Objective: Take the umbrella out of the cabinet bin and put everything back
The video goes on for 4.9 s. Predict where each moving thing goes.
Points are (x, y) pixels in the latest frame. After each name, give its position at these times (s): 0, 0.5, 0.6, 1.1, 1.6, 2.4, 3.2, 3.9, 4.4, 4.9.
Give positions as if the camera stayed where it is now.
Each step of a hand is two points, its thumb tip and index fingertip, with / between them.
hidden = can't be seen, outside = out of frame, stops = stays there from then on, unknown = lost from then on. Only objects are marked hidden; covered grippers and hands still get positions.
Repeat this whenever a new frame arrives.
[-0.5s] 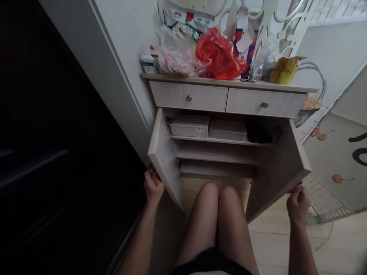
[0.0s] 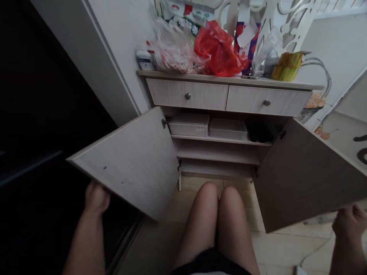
light wood cabinet door: (291, 172) (306, 172) stops
clear plastic bin: (228, 129) (228, 129) (228, 129) (228, 130) (226, 162) (225, 180) stops
black patterned folded umbrella: (253, 132) (253, 132) (253, 132) (253, 132) (253, 132) (253, 132) (249, 132) (224, 173) stops
left hand: (108, 170)/(113, 167) (187, 133)/(185, 128) (211, 129)/(211, 127) (215, 131)/(217, 133) (205, 172)/(209, 175) (202, 183)/(203, 176) stops

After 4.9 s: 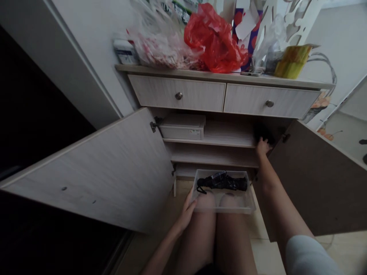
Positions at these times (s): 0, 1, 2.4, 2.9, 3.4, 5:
navy blue folded umbrella: (261, 134) (228, 184) (223, 195) stops
dark blue floral folded umbrella: (270, 136) (270, 136) (263, 135) (245, 167) (221, 205) (231, 204)
left hand: (196, 199)/(195, 186) (197, 200)/(196, 186) (196, 198)/(196, 186) (196, 199)/(196, 187) (196, 200)/(196, 187) (204, 133)/(206, 130)
right hand: (258, 142)/(259, 139) (254, 186)/(250, 180) (263, 142)/(266, 140) (264, 170)/(261, 167) (247, 201)/(240, 195) (252, 184)/(244, 182)

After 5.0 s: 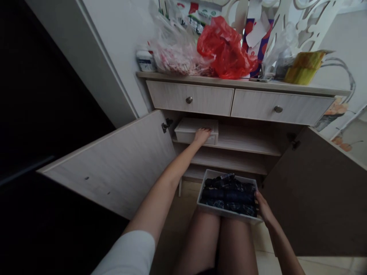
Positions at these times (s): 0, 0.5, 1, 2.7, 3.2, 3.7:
clear plastic bin: (230, 196) (230, 197) (239, 193) (249, 155) hidden hidden
white box cover: (197, 131) (197, 134) (198, 138) (220, 150) (222, 143) (221, 139)
right hand: (257, 191)/(249, 188) (257, 191)/(250, 188) (265, 190)/(259, 188) (250, 145)/(242, 148) unknown

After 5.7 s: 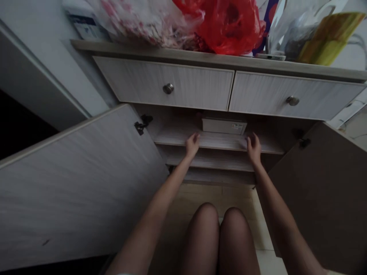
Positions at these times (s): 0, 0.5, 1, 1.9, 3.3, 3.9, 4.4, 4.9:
light wood cabinet door: (92, 187) (92, 187) (114, 186) (181, 156) (182, 153) (179, 159) stops
light wood cabinet door: (324, 199) (324, 199) (314, 195) (267, 163) (266, 158) (272, 167) stops

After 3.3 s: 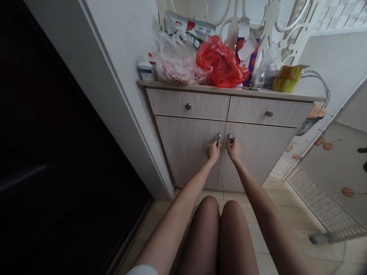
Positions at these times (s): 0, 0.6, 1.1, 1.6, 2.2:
left hand: (219, 146)/(219, 146) (212, 149)/(211, 143) (208, 158)/(207, 148) (219, 149)/(217, 145) (215, 153)/(217, 153)
right hand: (228, 141)/(230, 142) (237, 153)/(241, 142) (239, 163)/(240, 148) (230, 151)/(233, 145) (232, 156)/(231, 156)

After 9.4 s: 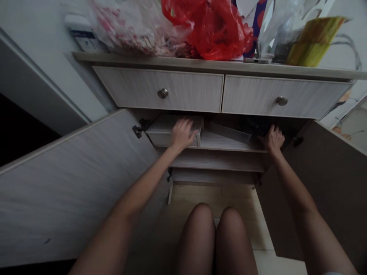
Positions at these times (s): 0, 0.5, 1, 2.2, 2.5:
light wood cabinet door: (86, 191) (86, 191) (86, 191) (65, 221) (109, 213)
light wood cabinet door: (318, 191) (318, 191) (318, 191) (339, 217) (308, 217)
clear plastic bin: (231, 130) (230, 130) hidden (227, 139) (227, 139)
left hand: (197, 132)/(196, 123) (226, 132)/(227, 130) unknown
right hand: (259, 136)/(270, 129) (260, 138)/(276, 133) (250, 137)/(260, 132) outside (339, 254)/(327, 237)

